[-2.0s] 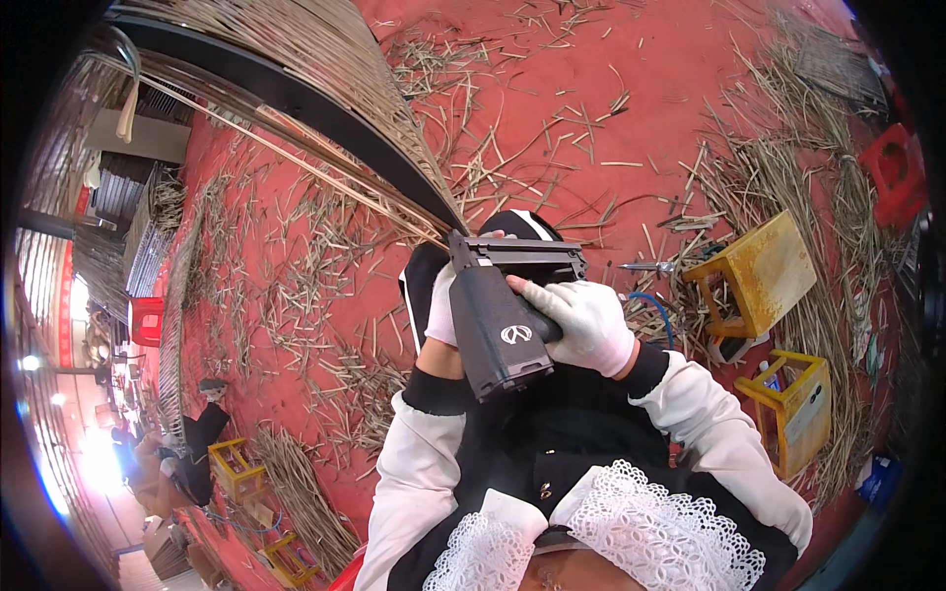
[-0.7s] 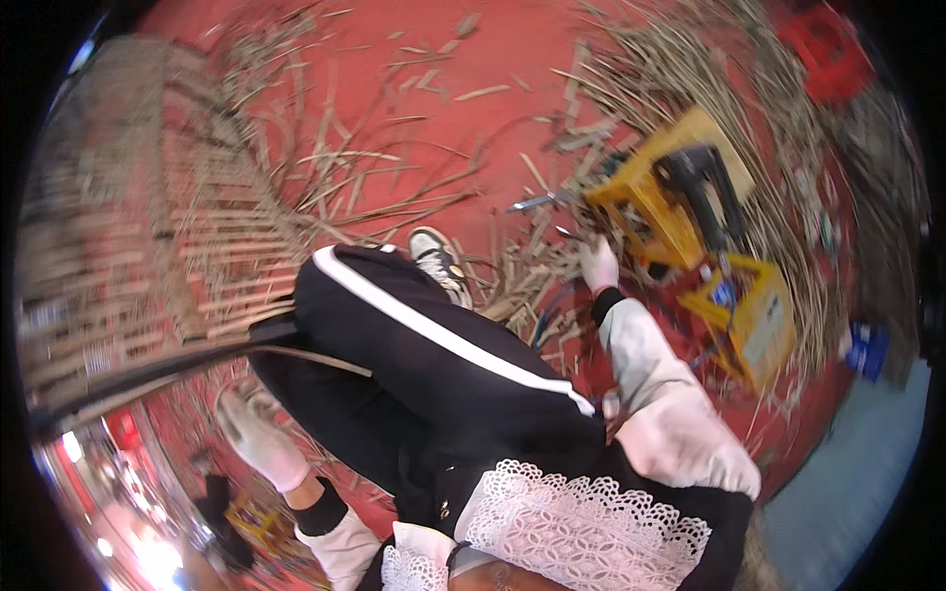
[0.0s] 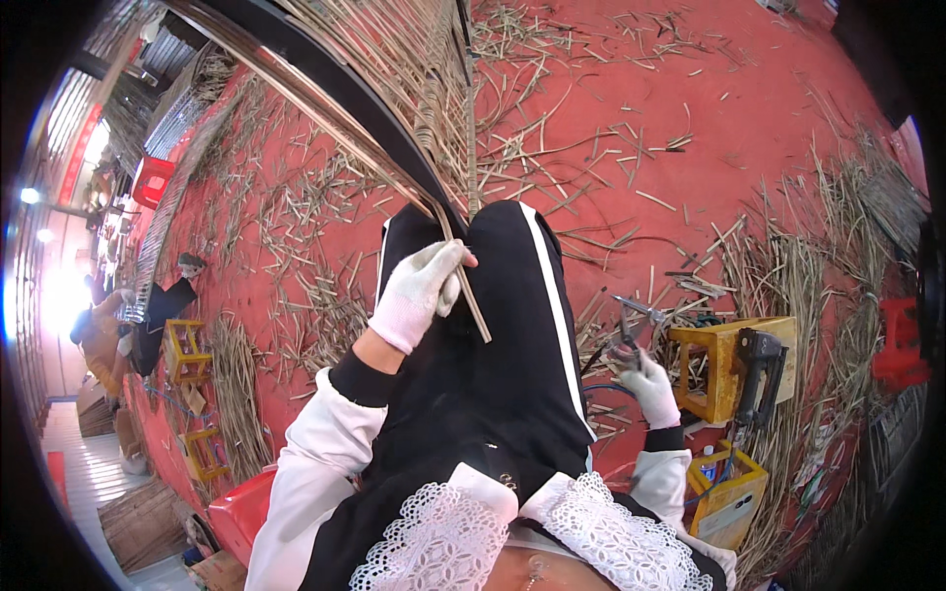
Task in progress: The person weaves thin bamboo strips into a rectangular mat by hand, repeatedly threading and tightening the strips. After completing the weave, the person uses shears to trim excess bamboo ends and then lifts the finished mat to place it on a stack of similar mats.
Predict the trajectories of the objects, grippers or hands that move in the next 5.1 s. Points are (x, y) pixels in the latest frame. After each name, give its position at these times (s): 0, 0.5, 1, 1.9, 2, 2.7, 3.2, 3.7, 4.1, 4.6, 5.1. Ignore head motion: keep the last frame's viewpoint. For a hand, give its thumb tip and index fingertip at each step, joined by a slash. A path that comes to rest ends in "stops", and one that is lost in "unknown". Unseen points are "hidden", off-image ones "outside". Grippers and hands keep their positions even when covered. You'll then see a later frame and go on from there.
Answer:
woven bamboo mat on frame: (377, 89) (372, 77) (376, 67) (403, 82) (395, 64) (409, 74) (410, 78) (431, 79) (425, 86) (408, 84) (397, 65)
metal shears: (627, 340) (523, 230) (521, 231) (522, 273) (515, 264) (517, 237) (523, 240) (521, 244) (510, 248) hidden hidden
left hand: (454, 243)/(470, 264) (430, 236)/(446, 264) (234, 140)/(250, 102) (445, 275)/(394, 244) (429, 278)/(405, 250) (450, 268)/(456, 255) (446, 273)/(462, 268) (442, 265)/(471, 269) (430, 270)/(461, 276) (314, 170)/(317, 142) (354, 17)/(349, 23)
right hand: (623, 369)/(618, 356) (539, 253)/(534, 254) (533, 255)/(522, 253) (541, 324)/(537, 299) (527, 314)/(528, 291) (528, 283)/(549, 243) (531, 278)/(562, 251) (525, 281)/(555, 244) (527, 288)/(546, 270) (614, 327)/(613, 333) (577, 243)/(591, 205)

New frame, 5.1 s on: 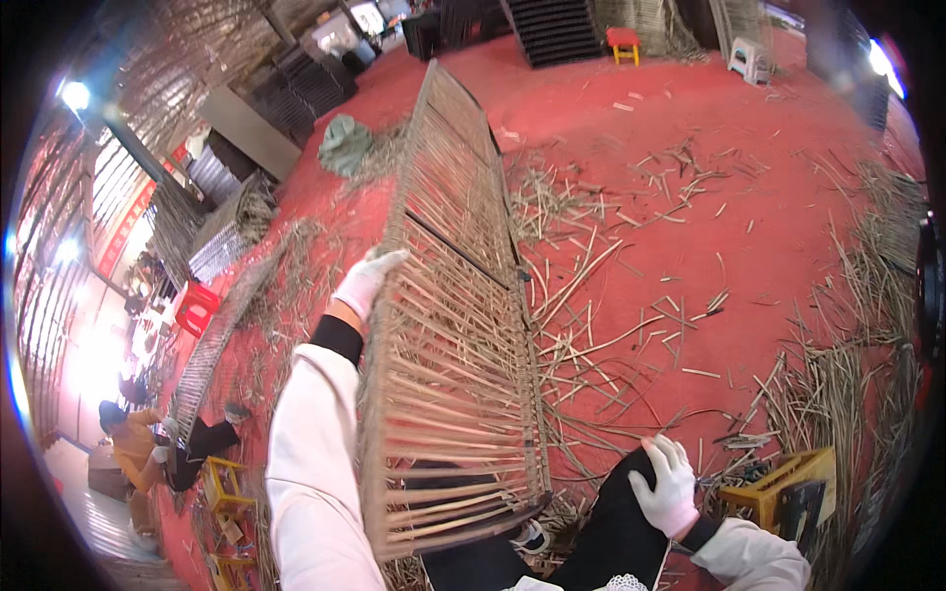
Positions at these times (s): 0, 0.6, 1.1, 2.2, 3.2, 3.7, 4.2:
woven bamboo mat on frame: (451, 288) (443, 244) (424, 140) (447, 150) (456, 138) (385, 97) outside
left hand: (407, 253)/(400, 248) (408, 266)/(398, 251) (406, 271)/(403, 264) (425, 264)/(391, 268) (446, 164)/(432, 176) (349, 99)/(342, 103) outside
right hand: (635, 475)/(649, 442) (650, 461)/(654, 443) (705, 518)/(704, 505) (707, 243)/(714, 260) (614, 102)/(623, 108) (543, 78)/(549, 85) (344, 1)/(347, 16)

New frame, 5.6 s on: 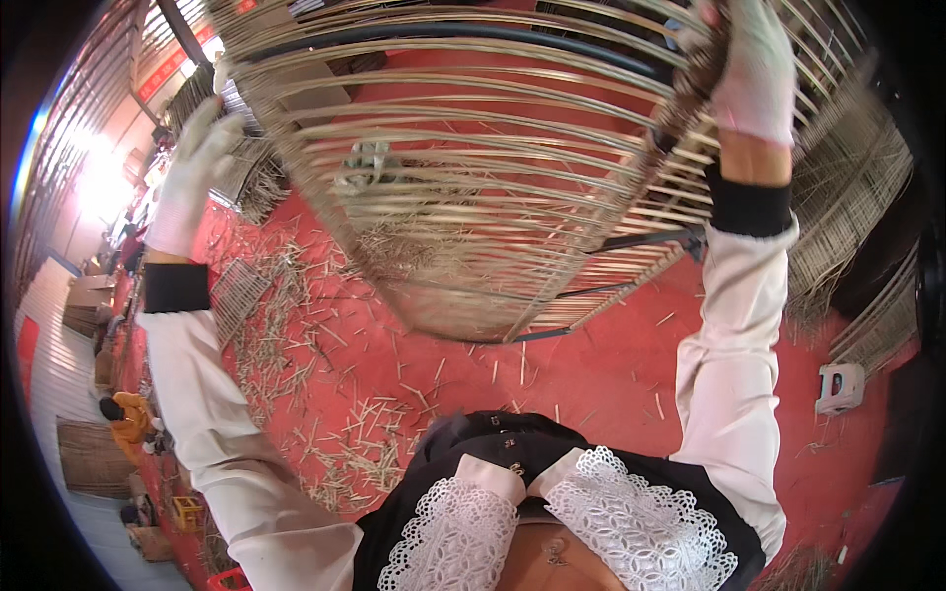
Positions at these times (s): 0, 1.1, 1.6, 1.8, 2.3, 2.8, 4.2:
woven bamboo mat on frame: (495, 155) (622, 76) (620, 42) (606, 26) outside outside outside
left hand: (213, 139)/(224, 121) (341, 208)/(345, 211) (377, 188)/(383, 189) (385, 162)/(385, 168) (457, 54)/(459, 57) (448, 82)/(452, 85) (546, 47)/(544, 52)
right hand: outside outside/(683, 15) outside outside outside outside outside

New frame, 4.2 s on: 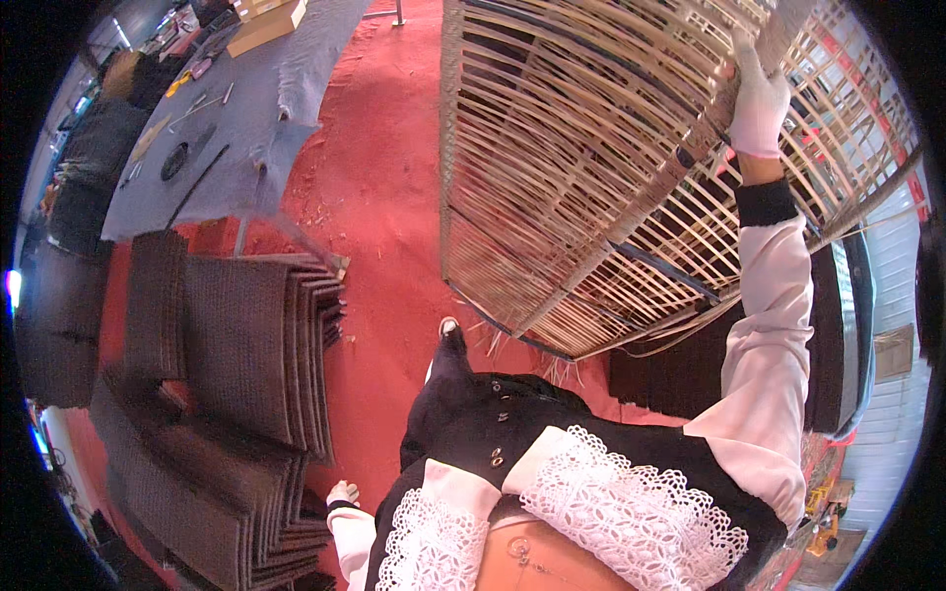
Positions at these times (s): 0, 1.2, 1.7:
woven bamboo mat on frame: (628, 170) (698, 149) (699, 161)
left hand: (340, 478)/(344, 478) (300, 373)/(303, 374) (305, 353)/(307, 356)
right hand: (741, 37)/(736, 51) (775, 99)/(764, 101) (773, 101)/(765, 100)

